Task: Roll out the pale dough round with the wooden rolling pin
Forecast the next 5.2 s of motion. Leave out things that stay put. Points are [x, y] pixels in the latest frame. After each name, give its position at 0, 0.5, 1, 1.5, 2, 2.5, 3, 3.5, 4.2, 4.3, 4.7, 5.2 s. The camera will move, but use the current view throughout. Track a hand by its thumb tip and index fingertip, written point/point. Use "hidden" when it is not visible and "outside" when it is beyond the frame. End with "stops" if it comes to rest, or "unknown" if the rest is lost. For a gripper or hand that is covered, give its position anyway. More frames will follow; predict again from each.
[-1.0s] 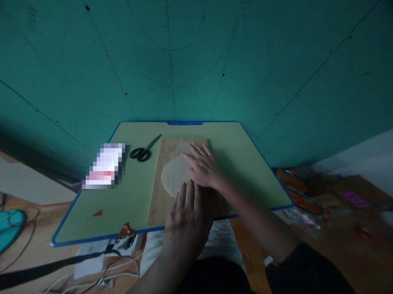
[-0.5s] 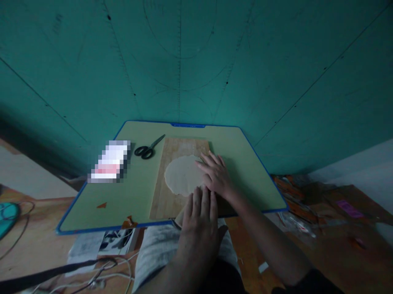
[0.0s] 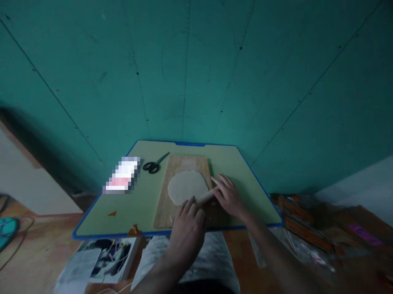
wooden rolling pin: [200, 200] [199, 197] [201, 197] [210, 196] [217, 184] [219, 187] [217, 188] [216, 188] [216, 187] [213, 189] [190, 199] [197, 195]
pale dough round: [187, 187] [187, 187] [187, 187] [187, 187] [187, 187] [195, 189] [194, 190] [194, 188] [192, 192] [196, 191] stops
left hand: [205, 217]/[205, 219] [188, 179]/[186, 179] [205, 173]/[206, 169] [225, 165]/[217, 165] [204, 158]/[205, 159] [183, 176]/[176, 178] [178, 177]/[178, 178] [196, 187]/[190, 173] [188, 191]/[189, 175] [183, 183]/[182, 169] [185, 178]/[186, 165] [203, 175]/[203, 166]
right hand: [213, 189]/[210, 179] [216, 204]/[212, 198] [206, 222]/[194, 213] [218, 217]/[213, 196] [224, 208]/[223, 191] [225, 207]/[224, 193] [223, 207]/[222, 195] [223, 208]/[222, 195] [223, 207]/[221, 196] [220, 208]/[218, 196] [199, 214]/[193, 198] [204, 215]/[200, 194]

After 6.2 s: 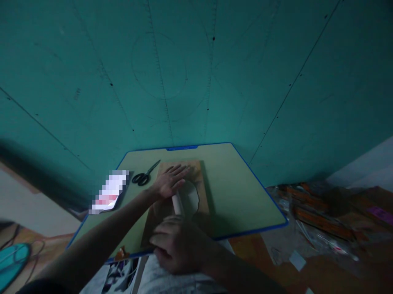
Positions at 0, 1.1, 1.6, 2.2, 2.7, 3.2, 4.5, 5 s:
wooden rolling pin: [177, 205] [194, 205] [168, 214] [169, 218] [177, 229] [176, 217] [178, 232] [185, 235]
left hand: [185, 181]/[191, 170] [215, 173]/[212, 175] [189, 181]/[192, 176] [199, 183]/[203, 177] [214, 188]/[213, 182] [205, 184]/[206, 178] [220, 188]/[216, 185] [225, 189]/[218, 189]
right hand: [154, 253]/[155, 246] [175, 257]/[185, 260] [112, 291]/[130, 270] [105, 289]/[126, 276] [129, 290]/outside [130, 282]/[134, 270] outside outside

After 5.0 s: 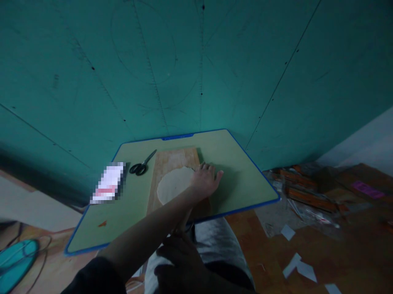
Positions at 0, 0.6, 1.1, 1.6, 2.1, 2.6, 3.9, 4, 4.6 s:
wooden rolling pin: [185, 216] [190, 217] [182, 203] [197, 189] [205, 180] [195, 183] [188, 175] [189, 179] [178, 197]
left hand: [221, 172]/[215, 173] [220, 174]/[216, 176] [190, 172]/[193, 171] [197, 166]/[197, 165] [201, 150]/[200, 154] [187, 170]/[188, 168] [185, 176]/[186, 168] [187, 189]/[188, 176] [168, 219]/[175, 198]
right hand: [147, 286]/[155, 274] [162, 263]/[163, 255] [178, 239]/[162, 233] [213, 193]/[209, 185] [223, 171]/[220, 173] [205, 180]/[206, 185] [206, 159]/[205, 158] [206, 162]/[204, 161] [177, 175]/[171, 169]

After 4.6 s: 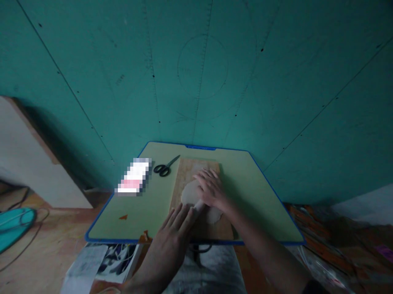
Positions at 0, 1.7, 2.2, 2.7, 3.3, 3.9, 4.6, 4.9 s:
wooden rolling pin: [196, 208] [187, 212] [187, 212] [189, 215] [196, 212] [185, 209] [174, 197] [179, 205]
right hand: [198, 186]/[192, 177] [195, 180]/[191, 175] [195, 181]/[191, 177] [198, 182]/[194, 179] [207, 190]/[203, 183] [192, 190]/[187, 181] [177, 168]/[173, 164] [189, 179]/[184, 174]

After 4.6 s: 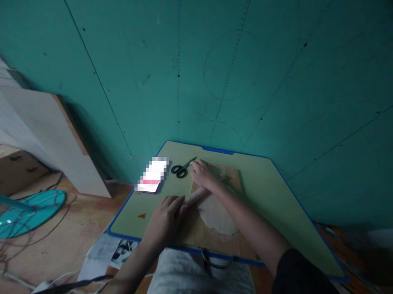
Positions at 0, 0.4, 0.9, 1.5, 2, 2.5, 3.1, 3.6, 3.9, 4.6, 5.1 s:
wooden rolling pin: [190, 200] [194, 209] [197, 207] [203, 207] [203, 206] [199, 197] stops
left hand: [185, 205]/[186, 199] [186, 216]/[188, 213] [185, 219]/[185, 210] [185, 218]/[185, 214] [188, 220]/[185, 211] [182, 213]/[178, 208] stops
right hand: [193, 170]/[189, 166] [206, 183]/[200, 177] [221, 192]/[216, 186] [223, 196]/[226, 181] [230, 191]/[230, 182] [270, 186]/[260, 185] [233, 198]/[234, 185] [266, 210]/[265, 197] [245, 208]/[238, 193] [305, 220]/[297, 211] [308, 219]/[298, 215]

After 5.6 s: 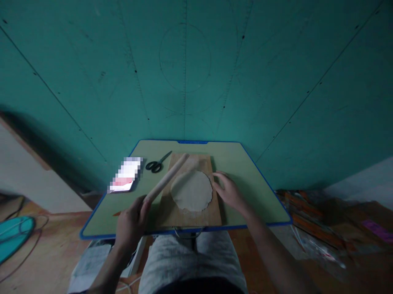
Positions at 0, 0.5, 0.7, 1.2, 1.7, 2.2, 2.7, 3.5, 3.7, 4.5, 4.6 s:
wooden rolling pin: [163, 181] [162, 182] [162, 182] [162, 183] [161, 183] [161, 183] [161, 183] [162, 183] [163, 182] [177, 197] [179, 199]
left hand: [148, 200]/[151, 200] [146, 199]/[150, 200] [146, 199]/[149, 200] [145, 200]/[148, 201] [145, 200]/[149, 200] [145, 200]/[148, 201] [145, 200]/[148, 201] [145, 200]/[147, 202] [145, 201]/[148, 202] [161, 216]/[162, 210] [165, 220]/[166, 212]
right hand: [214, 182]/[210, 174] [197, 189]/[193, 181] [198, 192]/[194, 182] [180, 202]/[180, 185] [182, 202]/[183, 184] [179, 204]/[177, 188] [202, 187]/[201, 174] [190, 202]/[188, 185] [186, 204]/[184, 187] [209, 184]/[207, 173] [205, 181]/[202, 170]

